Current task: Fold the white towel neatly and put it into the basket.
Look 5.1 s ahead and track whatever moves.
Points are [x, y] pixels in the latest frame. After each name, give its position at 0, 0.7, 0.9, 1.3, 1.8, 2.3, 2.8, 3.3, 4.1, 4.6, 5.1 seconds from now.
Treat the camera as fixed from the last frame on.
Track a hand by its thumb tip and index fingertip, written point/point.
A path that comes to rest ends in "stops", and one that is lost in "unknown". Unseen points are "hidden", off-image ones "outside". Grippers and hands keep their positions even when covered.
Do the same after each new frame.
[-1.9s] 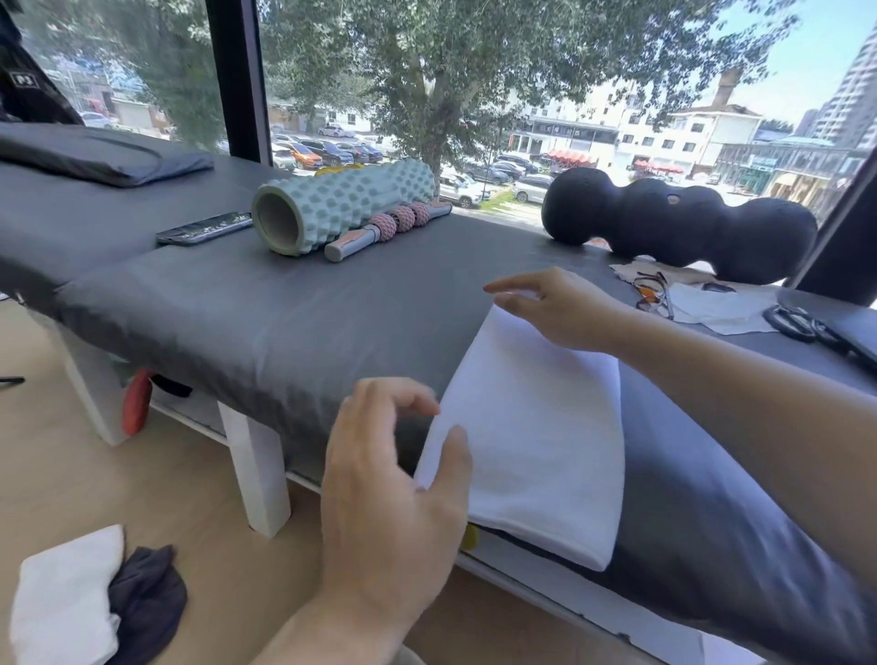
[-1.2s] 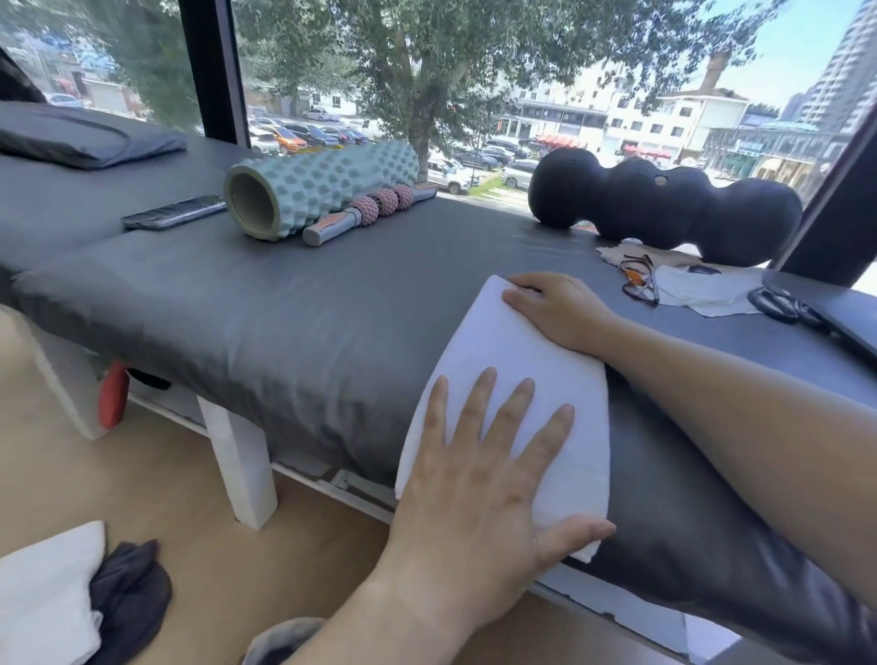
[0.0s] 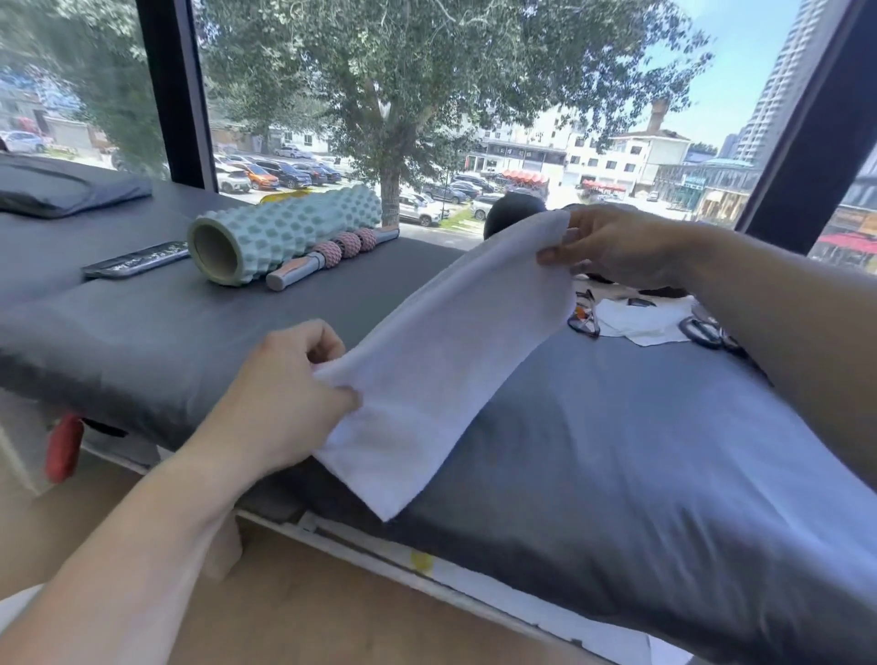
white towel: [445, 357] [516, 433] [516, 433] [531, 425] [539, 426] [469, 437] [432, 461] [427, 433] [438, 444] [440, 443] [460, 462]
left hand: [354, 387]/[331, 376] [360, 362]/[405, 354] [481, 383]/[462, 340] [521, 502]/[492, 378] [606, 460]/[562, 387] [380, 344]/[390, 353] [390, 357]/[380, 360] [388, 365]/[376, 354] [417, 400]/[408, 357] [424, 372]/[406, 348] [462, 361]/[458, 367]
right hand: [537, 259]/[520, 250] [649, 357]/[646, 366] [590, 377]/[646, 425] [600, 394]/[604, 402] [623, 380]/[604, 381] [460, 353]/[459, 336] [383, 388]/[407, 339] [394, 432]/[411, 357] [440, 400]/[455, 351] [446, 390]/[478, 393] [483, 419]/[468, 378]

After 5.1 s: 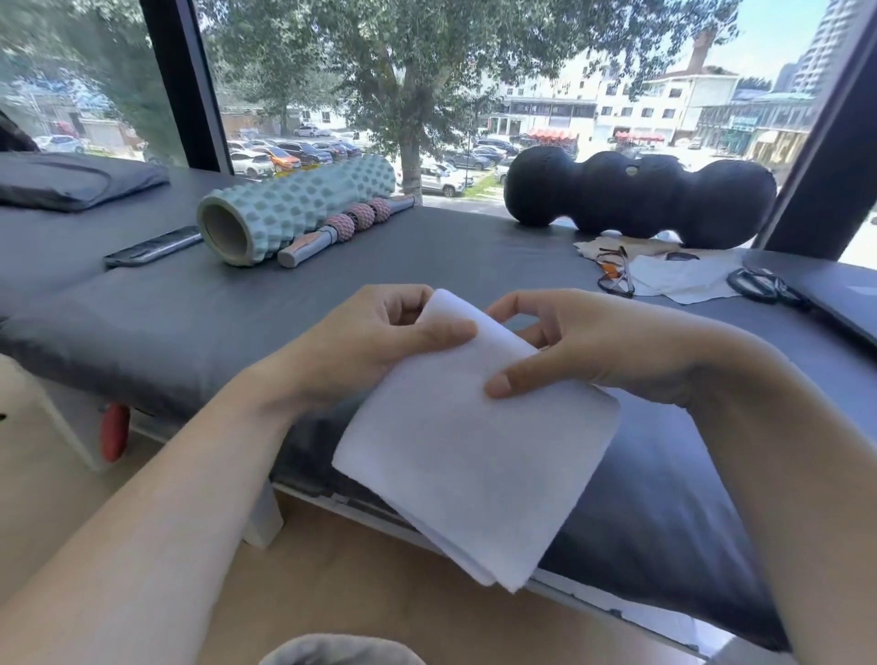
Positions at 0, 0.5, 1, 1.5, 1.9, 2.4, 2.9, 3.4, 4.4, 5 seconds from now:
white towel: [473, 439] [475, 380] [478, 378] [490, 408] [490, 423] [498, 430] [504, 398] [493, 394] [478, 372] [478, 332]
left hand: [470, 330]/[468, 337] [432, 311]/[430, 311] [421, 377]/[441, 334] [403, 401]/[442, 383] [424, 391]/[448, 423] [456, 448]/[484, 380] [494, 440]/[488, 374] [470, 442]/[465, 360] [474, 410]/[483, 349] [461, 335]/[420, 257]
right hand: [496, 392]/[479, 348] [514, 370]/[498, 344] [527, 376]/[509, 341] [546, 393]/[520, 377] [574, 399]/[527, 413] [544, 483]/[514, 384] [521, 457]/[507, 359] [518, 446]/[505, 367] [488, 431]/[510, 349] [475, 401]/[497, 345]

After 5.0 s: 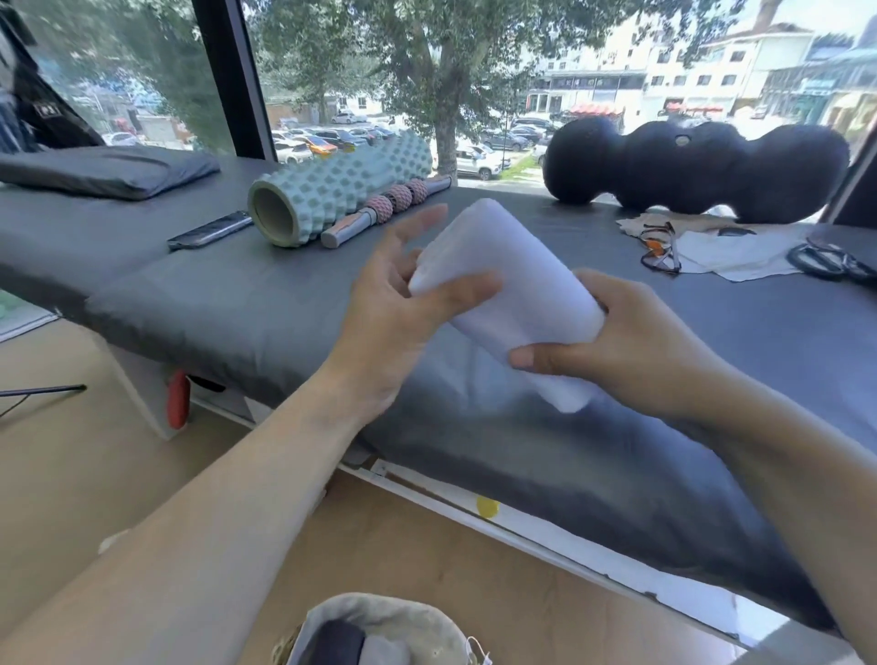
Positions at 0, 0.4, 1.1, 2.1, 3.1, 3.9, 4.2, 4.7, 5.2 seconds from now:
white towel: [514, 295] [545, 303] [483, 298] [395, 331] outside outside outside outside outside
left hand: [497, 296]/[456, 223] [588, 379]/[531, 285] [427, 197]/[461, 234] [375, 417]/[364, 368] [323, 582]/[331, 519] [323, 572]/[332, 510] [318, 574]/[327, 512] [324, 574]/[334, 512] [328, 565]/[333, 502]
right hand: [510, 362]/[533, 311] [479, 396]/[480, 322] [470, 411]/[491, 326] [410, 307]/[410, 275] outside/[437, 663] outside/[434, 656] outside/[433, 659] outside/[430, 651] outside/[426, 661]

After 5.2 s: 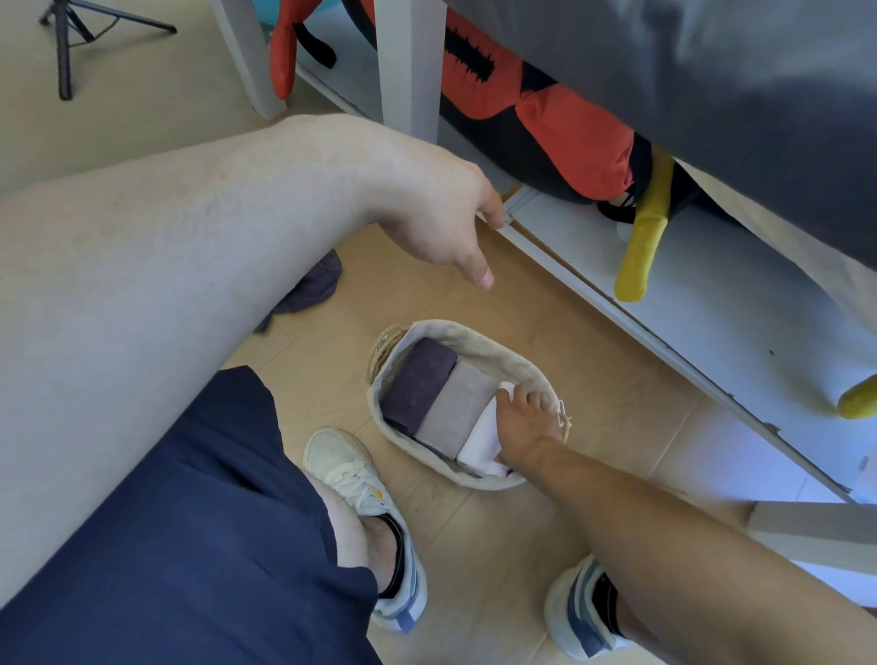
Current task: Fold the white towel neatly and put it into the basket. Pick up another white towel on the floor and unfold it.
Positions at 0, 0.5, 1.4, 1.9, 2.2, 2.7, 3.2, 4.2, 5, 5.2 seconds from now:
white towel: [315, 138] [315, 138] [222, 213] [248, 259] [274, 288] [362, 324] hidden hidden hidden hidden
dark purple towel: [314, 284] [314, 284] [314, 284] [318, 296] [335, 345] stops
left hand: [499, 274]/[503, 212] [480, 270]/[483, 214] [270, 294]/[263, 244] [301, 306]/[301, 308] [317, 286]/[305, 282] [380, 248]/[388, 241] outside/[842, 28] unknown
right hand: [507, 462]/[508, 402] [505, 454]/[502, 432] [335, 328]/[324, 313] [352, 325]/[338, 309] [322, 311]/[335, 287] [430, 210]/[429, 253] [834, 286]/outside unknown

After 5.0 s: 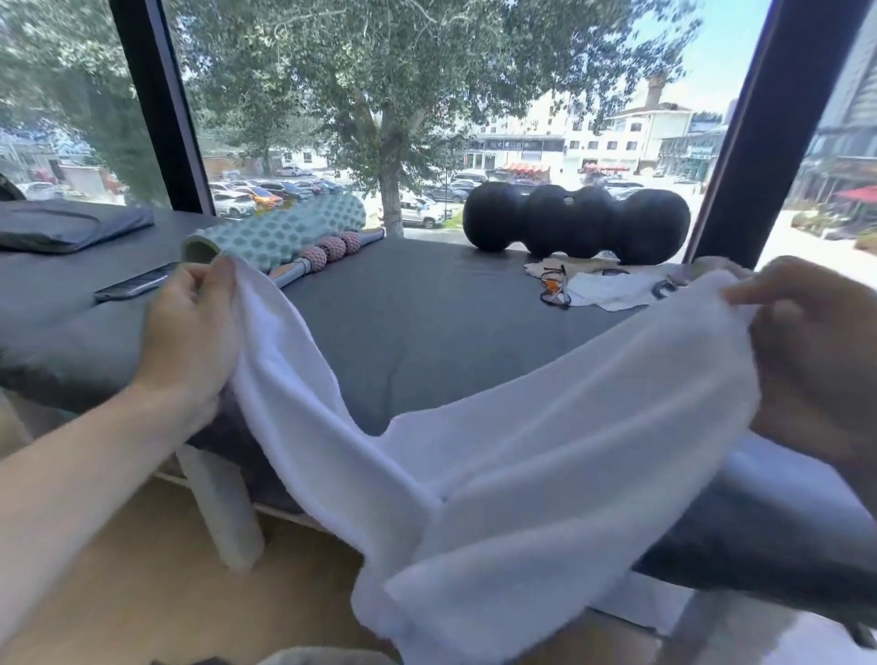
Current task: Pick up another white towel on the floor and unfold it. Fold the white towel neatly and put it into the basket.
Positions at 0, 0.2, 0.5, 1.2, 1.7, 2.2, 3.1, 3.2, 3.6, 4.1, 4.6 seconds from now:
white towel: [507, 494] [508, 404] [515, 419] [491, 384] [491, 384] [491, 384] [511, 394] [510, 393] [527, 407] [527, 388] [377, 381]
left hand: [220, 250]/[240, 288] [210, 243]/[218, 277] [303, 267]/[294, 295] [422, 330]/[413, 309] [336, 315]/[337, 299] [393, 327]/[367, 307] [716, 489]/[774, 452] [729, 489]/[771, 453] unknown

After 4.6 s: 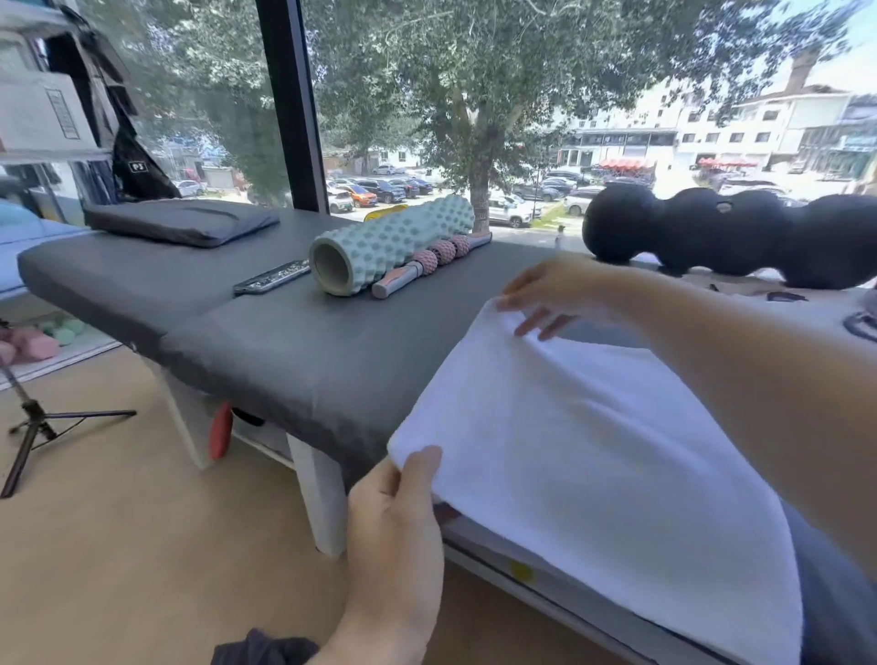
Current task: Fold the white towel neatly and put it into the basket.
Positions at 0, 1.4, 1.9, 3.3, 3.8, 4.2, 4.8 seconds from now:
white towel: [596, 473] [498, 459] [573, 454] [808, 546] [622, 428] [602, 431] [694, 333]
left hand: [442, 442]/[471, 456] [402, 439]/[366, 490] [394, 395]/[352, 371] [492, 407]/[499, 433] [475, 379]/[439, 393] [484, 393]/[463, 396] [519, 295]/[492, 294]
right hand: [504, 305]/[508, 303] [470, 323]/[518, 345] [617, 343]/[667, 363] [829, 395]/[782, 397] [689, 375]/[722, 395] [697, 384]/[702, 396] [782, 291]/[821, 280]

